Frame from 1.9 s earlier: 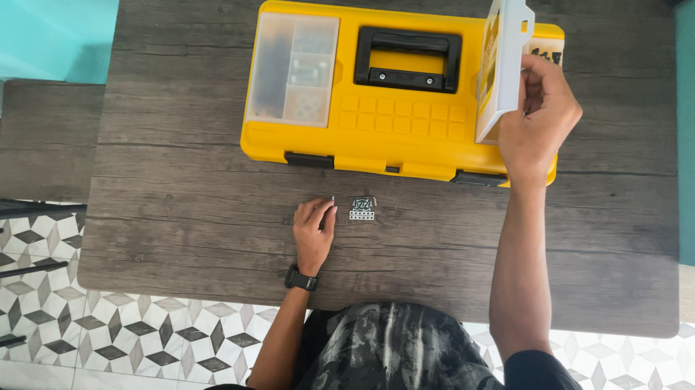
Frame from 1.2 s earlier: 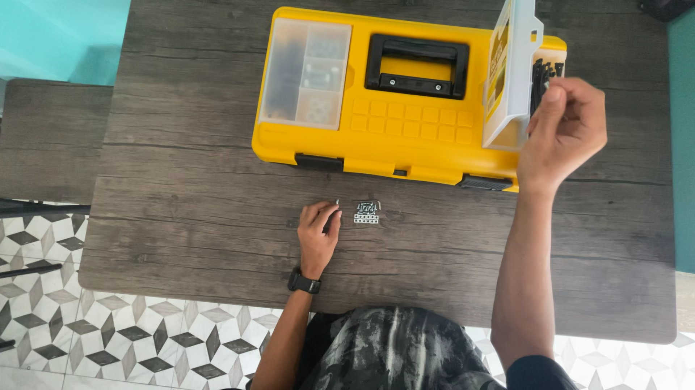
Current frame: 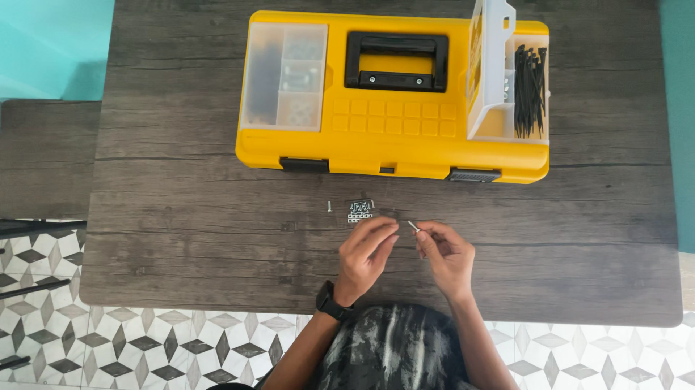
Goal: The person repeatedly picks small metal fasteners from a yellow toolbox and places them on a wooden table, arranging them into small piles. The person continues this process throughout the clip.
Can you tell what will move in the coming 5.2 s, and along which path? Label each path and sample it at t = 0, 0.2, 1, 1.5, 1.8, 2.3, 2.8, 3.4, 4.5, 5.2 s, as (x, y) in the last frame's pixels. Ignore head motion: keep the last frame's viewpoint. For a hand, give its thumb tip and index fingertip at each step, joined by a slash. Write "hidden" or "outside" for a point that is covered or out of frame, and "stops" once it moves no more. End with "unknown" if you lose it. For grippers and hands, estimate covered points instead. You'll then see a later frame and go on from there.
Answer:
small silver bolt: (414, 226) (410, 234) (393, 239) (417, 222) (417, 221) (417, 221) (414, 221) (391, 236) (315, 208) (319, 202)
left hand: (396, 235)/(396, 225) (403, 242)/(407, 230) (393, 256)/(389, 234) (315, 217)/(334, 205) (331, 212)/(331, 204) (332, 208)/(333, 199) (329, 212)/(327, 201) (386, 246)/(386, 232) (314, 210)/(310, 205) (322, 205)/(315, 201)
right hand: (421, 235)/(418, 225) (414, 240)/(409, 228) (397, 243)/(392, 232) (419, 224)/(417, 215) (418, 225)/(416, 215) (418, 227)/(415, 216) (418, 228)/(415, 215) (398, 242)/(395, 236) (484, 81)/(486, 68) (487, 87)/(493, 79)

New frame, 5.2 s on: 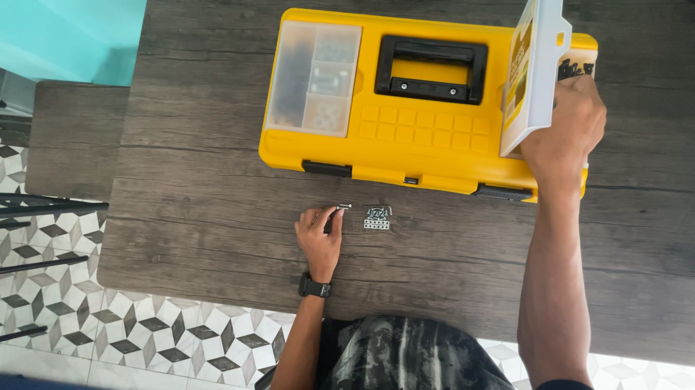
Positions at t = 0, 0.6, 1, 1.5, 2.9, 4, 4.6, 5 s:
small silver bolt: hidden hidden hidden (569, 110) (342, 231) (341, 220) stops
left hand: (343, 212)/(336, 208) (342, 214)/(335, 209) (340, 213)/(332, 207) (337, 211)/(332, 207) (337, 230)/(338, 223) (349, 224)/(343, 220) (348, 218)/(344, 215) (354, 217)/(340, 214)
right hand: (529, 104)/(535, 97) (541, 99)/(543, 94) (562, 81)/(554, 93) (588, 98)/(580, 83) (534, 185)/(532, 180) (524, 100)/(527, 89) (538, 91)/(544, 87) (557, 96)/(555, 98)

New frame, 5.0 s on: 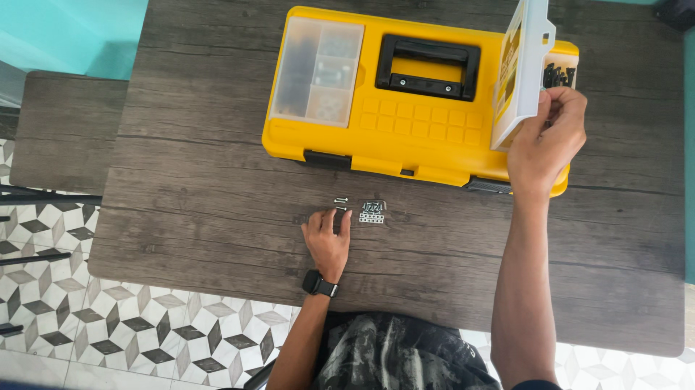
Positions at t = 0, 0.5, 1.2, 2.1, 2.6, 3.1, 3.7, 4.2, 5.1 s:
small silver bolt: hidden hidden hidden (551, 117) (433, 233) (406, 241) (375, 222) (334, 216) (337, 211)
left hand: (350, 213)/(336, 209) (350, 210)/(340, 209) (350, 208)/(342, 208) (348, 215)/(341, 213) (405, 251)/(404, 240) (406, 250)/(405, 237) (369, 229)/(372, 217) (328, 217)/(326, 209) (336, 216)/(329, 210)
right hand: (545, 99)/(543, 100) (545, 98)/(543, 102) (539, 101)/(539, 102) (551, 123)/(557, 114) (436, 244)/(438, 231) (420, 258)/(411, 244) (527, 152)/(527, 142) (523, 98)/(522, 94) (520, 103)/(521, 110)

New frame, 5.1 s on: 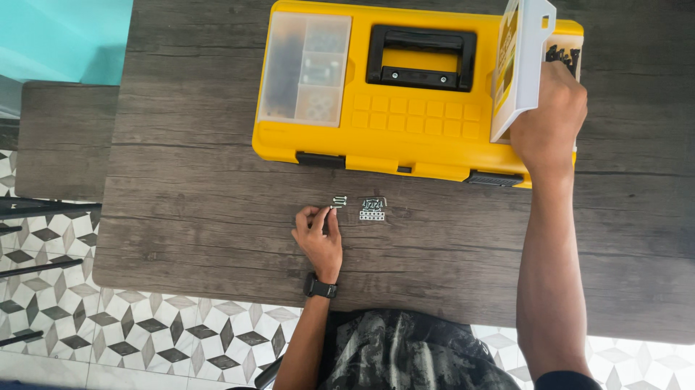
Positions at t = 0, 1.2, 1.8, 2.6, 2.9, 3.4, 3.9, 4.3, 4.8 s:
small silver bolt: hidden hidden (557, 139) (421, 242) (414, 246) (408, 243) (395, 229) (369, 219) (349, 221)
left hand: (336, 211)/(329, 206) (336, 211)/(329, 206) (336, 218)/(332, 212) (415, 252)/(414, 241) (408, 250)/(409, 241) (408, 248)/(408, 234) (392, 236)/(392, 223) (368, 227)/(366, 215) (346, 224)/(343, 216)
right hand: (523, 85)/(524, 93) (523, 88)/(525, 90) (558, 141)/(560, 140) (423, 247)/(422, 235) (422, 249)/(417, 240) (414, 250)/(413, 240) (440, 224)/(439, 214) (513, 112)/(510, 99) (503, 110)/(497, 99)

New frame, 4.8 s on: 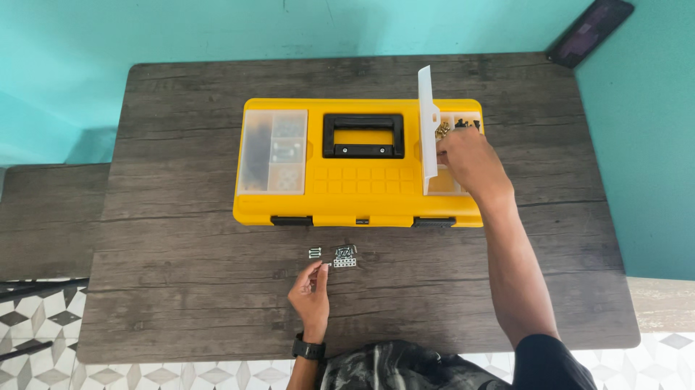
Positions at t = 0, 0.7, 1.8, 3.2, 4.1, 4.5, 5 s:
small silver bolt: (327, 264) (321, 263) (317, 259) stops
small silver bolt: hidden hidden hidden hidden (471, 158) (421, 242) (384, 277)
left hand: (325, 268)/(321, 260) (322, 264)/(316, 259) (324, 265)/(318, 265) (324, 261)/(315, 264) (341, 286)/(339, 282) (388, 289)/(387, 278) (390, 294)/(381, 275)
right hand: (437, 157)/(431, 149) (443, 147)/(447, 143) (439, 154)/(442, 149) (439, 147)/(442, 141) (471, 160)/(478, 153) (421, 255)/(429, 243) (392, 292)/(388, 277)

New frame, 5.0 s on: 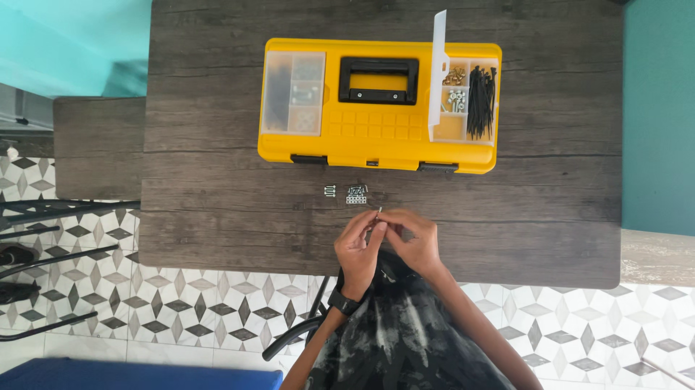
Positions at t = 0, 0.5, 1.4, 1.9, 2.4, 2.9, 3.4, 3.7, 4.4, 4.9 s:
small silver bolt: (379, 212) (358, 211) (323, 199) (322, 191) (325, 191) (325, 191) (321, 195) stops
small silver bolt: hidden hidden hidden hidden hidden hidden hidden hidden (438, 97) (438, 138)
left hand: (382, 226)/(376, 211) (357, 217)/(355, 205) (323, 198)/(318, 196) (323, 193)/(317, 191) (325, 195)/(320, 192) (324, 194)/(319, 191) (323, 198)/(318, 196) (319, 199)/(315, 197) (317, 203)/(310, 198) (326, 218)/(322, 211)
right hand: (385, 225)/(382, 213) (421, 184)/(414, 180) (444, 97)/(451, 94) (441, 95)/(446, 96) (436, 97)/(443, 96) (436, 94)/(444, 94) (438, 95)/(444, 97) (435, 97)/(441, 98) (434, 97)/(439, 96) (447, 139)/(443, 138)

